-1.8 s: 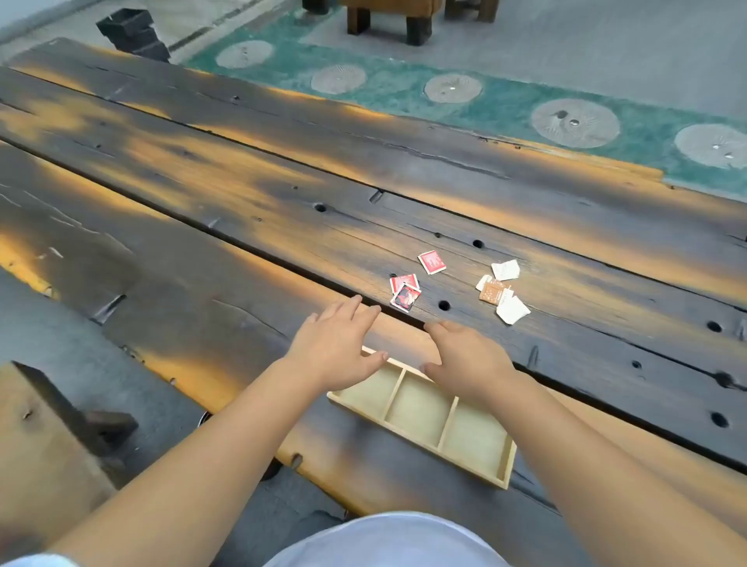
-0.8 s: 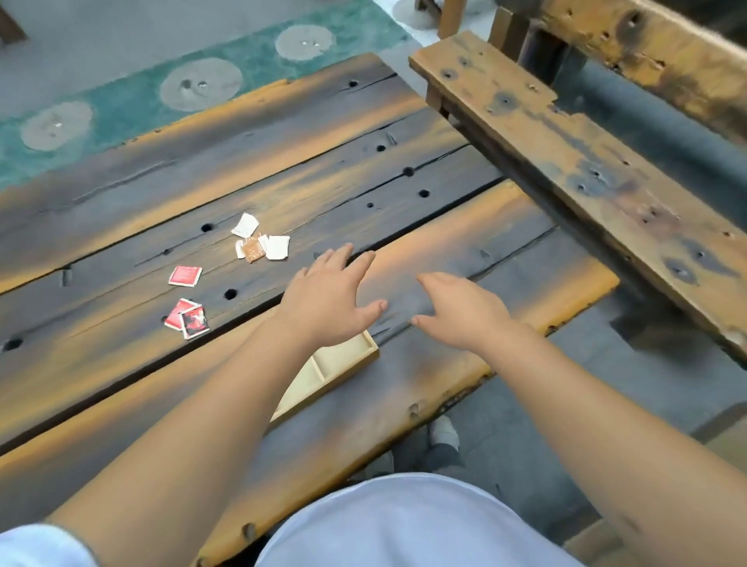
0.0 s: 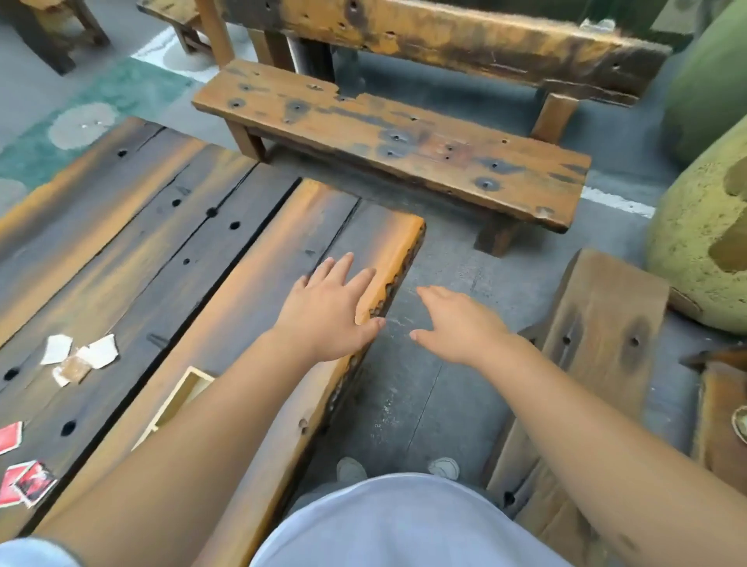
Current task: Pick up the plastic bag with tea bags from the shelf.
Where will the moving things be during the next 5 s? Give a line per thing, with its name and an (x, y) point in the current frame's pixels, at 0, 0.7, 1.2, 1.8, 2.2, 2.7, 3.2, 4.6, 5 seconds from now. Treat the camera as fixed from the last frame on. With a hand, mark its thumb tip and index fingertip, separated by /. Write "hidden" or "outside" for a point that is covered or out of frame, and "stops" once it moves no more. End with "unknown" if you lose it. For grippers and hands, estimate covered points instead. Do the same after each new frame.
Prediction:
left hand: (383, 315)/(372, 263) (718, 379)/(740, 326) outside outside unknown
right hand: (410, 328)/(418, 289) (698, 419)/(730, 395) outside outside unknown

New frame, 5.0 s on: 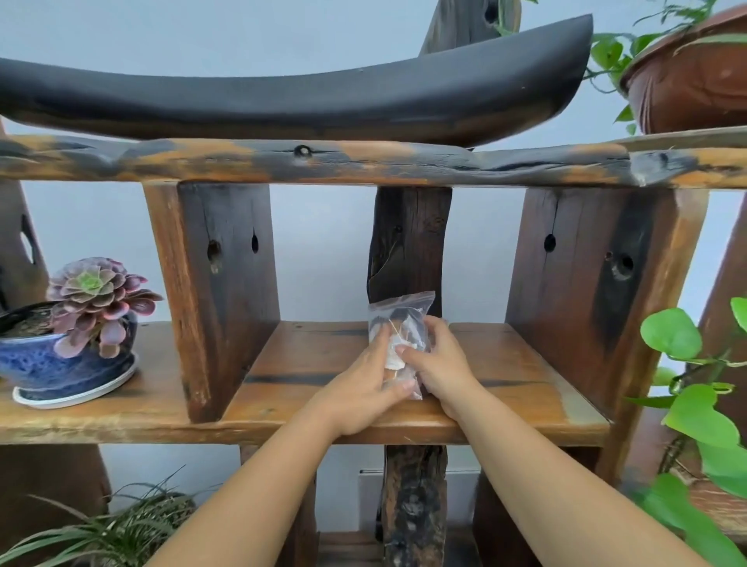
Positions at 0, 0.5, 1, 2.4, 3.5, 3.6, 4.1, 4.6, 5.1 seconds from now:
clear zip bag for white and brown tea bags: (400, 343) (400, 348) (389, 346) outside outside outside hidden hidden hidden
clear zip bag of red tea bags: hidden hidden hidden (420, 544) outside outside hidden hidden hidden
bunch of white and brown tea bags: (397, 354) (396, 356) (384, 355) outside hidden hidden hidden hidden hidden
left hand: (420, 377)/(390, 322) (395, 349)/(375, 335) (378, 369)/(344, 306) outside/(414, 510) outside outside unknown
right hand: (397, 348)/(412, 319) (418, 360)/(418, 334) (403, 325)/(435, 313) outside/(436, 524) outside outside unknown

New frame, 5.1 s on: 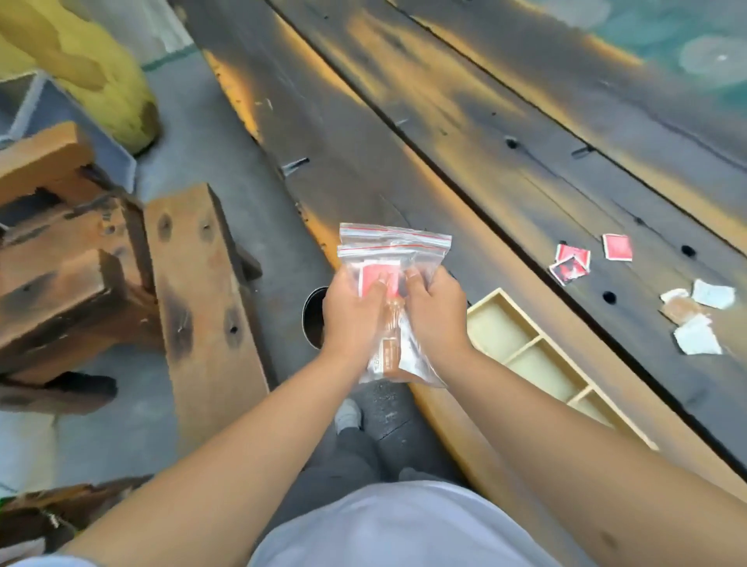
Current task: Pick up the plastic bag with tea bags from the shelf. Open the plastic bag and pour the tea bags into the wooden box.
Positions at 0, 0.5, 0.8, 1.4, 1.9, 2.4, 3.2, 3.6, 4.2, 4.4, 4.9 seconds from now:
clear zip bag for white and brown tea bags: (392, 316) (448, 276) (447, 260) (438, 260) (441, 264) (439, 267) (415, 287) (409, 293) (411, 282) stops
clear zip bag of red tea bags: (388, 284) (461, 263) (470, 256) (459, 260) (441, 256) stops
bunch of white and brown tea bags: (393, 348) (432, 303) (428, 286) (421, 275) (435, 271) (432, 273) (412, 294) (404, 303) hidden hidden hidden
left hand: (385, 271)/(380, 270) (457, 238)/(455, 238) (460, 225)/(458, 223) (450, 231)/(456, 225) (443, 238)/(448, 223) (445, 247)/(453, 248) (417, 268)/(418, 269) (420, 271)/(419, 273) stops
right hand: (410, 269)/(402, 288) (484, 249)/(470, 261) (482, 237)/(469, 247) (469, 246)/(467, 234) (461, 254)/(471, 254) (466, 254)/(466, 253) (433, 278)/(423, 280) (415, 284)/(414, 287) (416, 280)/(412, 284) (422, 289)/(414, 288) (414, 283)/(411, 289)

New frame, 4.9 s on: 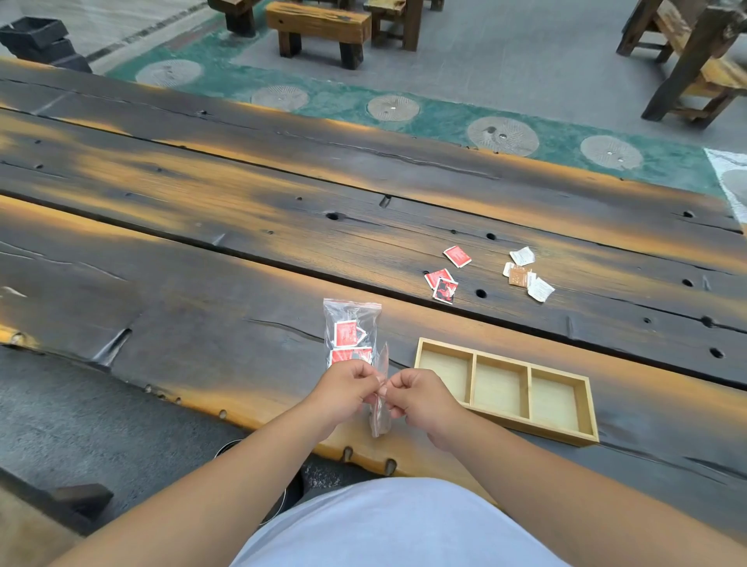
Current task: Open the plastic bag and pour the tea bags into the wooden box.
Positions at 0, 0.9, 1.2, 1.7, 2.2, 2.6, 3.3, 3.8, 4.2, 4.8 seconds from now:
clear zip bag for white and brown tea bags: (381, 395) (384, 395) (385, 391) (390, 389) (392, 394) (393, 397) (397, 392) (399, 393) (401, 388) (435, 366)
bunch of white and brown tea bags: hidden hidden hidden hidden hidden hidden (398, 398) (399, 399) (398, 398) (437, 392)
left hand: (382, 378)/(383, 384) (375, 396)/(375, 401) (377, 396)/(387, 393) (389, 383)/(390, 394) (385, 392)/(385, 401) (386, 394)/(386, 404) (359, 371)/(356, 368) (371, 379)/(379, 382) (371, 367)/(365, 367) (411, 401)/(391, 342)
right hand: (379, 392)/(383, 400) (391, 391)/(387, 398) (389, 387)/(392, 397) (397, 384)/(395, 393) (406, 393)/(409, 406) (408, 395)/(412, 408) (433, 380)/(439, 389) (437, 381)/(419, 377) (434, 375)/(435, 378) (444, 357)/(434, 334)

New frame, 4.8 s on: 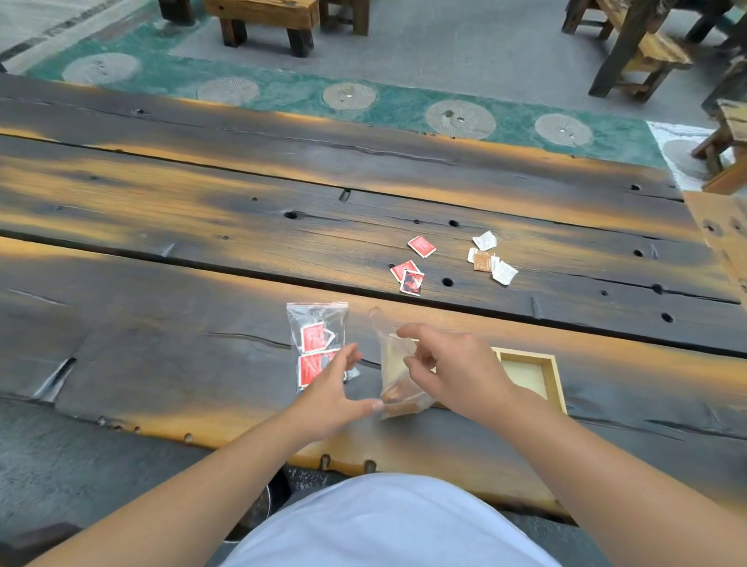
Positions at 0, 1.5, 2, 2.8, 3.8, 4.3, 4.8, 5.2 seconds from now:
clear zip bag for white and brown tea bags: (400, 368) (418, 401) (425, 381) (427, 361) (430, 366) (432, 377) (435, 398) (440, 396)
bunch of white and brown tea bags: (404, 395) (411, 427) (418, 402) (417, 369) (414, 361) (413, 364) (414, 364) (413, 355)
left hand: (381, 404)/(357, 344) (419, 409)/(404, 372) (422, 376)/(431, 390) (395, 366)/(409, 377) (396, 374)/(407, 371) (398, 391)/(411, 386) (406, 406)/(409, 373) (409, 403)/(412, 378)
right hand: (408, 359)/(397, 335) (429, 396)/(422, 394) (438, 376)/(426, 386) (454, 368)/(441, 368) (456, 368)/(444, 365) (460, 381)/(446, 379) (464, 407)/(457, 395) (470, 409)/(459, 389)

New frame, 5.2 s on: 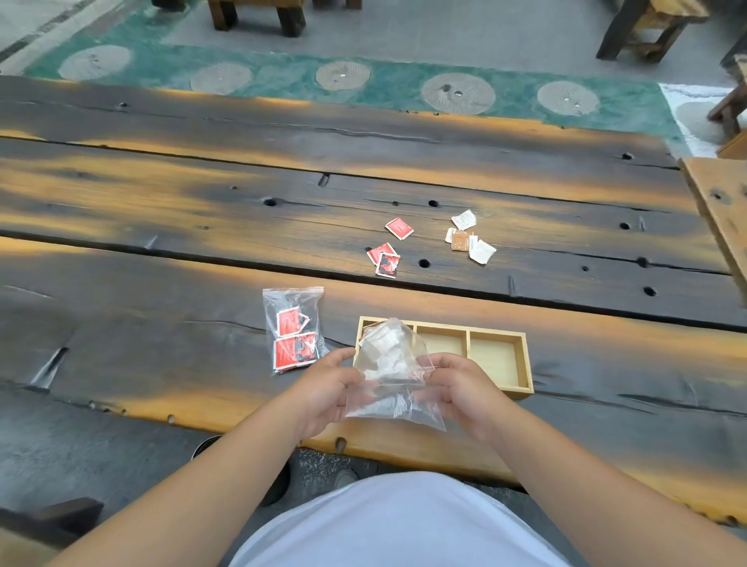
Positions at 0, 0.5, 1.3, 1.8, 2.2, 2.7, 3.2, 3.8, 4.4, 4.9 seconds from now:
clear zip bag for white and brown tea bags: (393, 374) (422, 391) (531, 370) (569, 368) (565, 370) (557, 378) (555, 379) (562, 377) (558, 358) (558, 358)
left hand: (362, 382)/(366, 358) (400, 328)/(409, 336) (519, 307)/(509, 306) (569, 317)/(559, 317) (562, 328)/(551, 326) (562, 325)/(550, 329) (558, 322)/(546, 315) (544, 322)/(542, 310) (423, 327)/(402, 293) (287, 352)/(263, 320)
right hand: (422, 387)/(414, 367) (459, 399)/(445, 368) (557, 412)/(557, 403) (595, 412)/(596, 413) (591, 409)/(596, 413) (578, 419)/(583, 423) (577, 419)/(592, 439) (591, 413)/(612, 439) (523, 365)/(550, 346) (354, 362)/(364, 324)

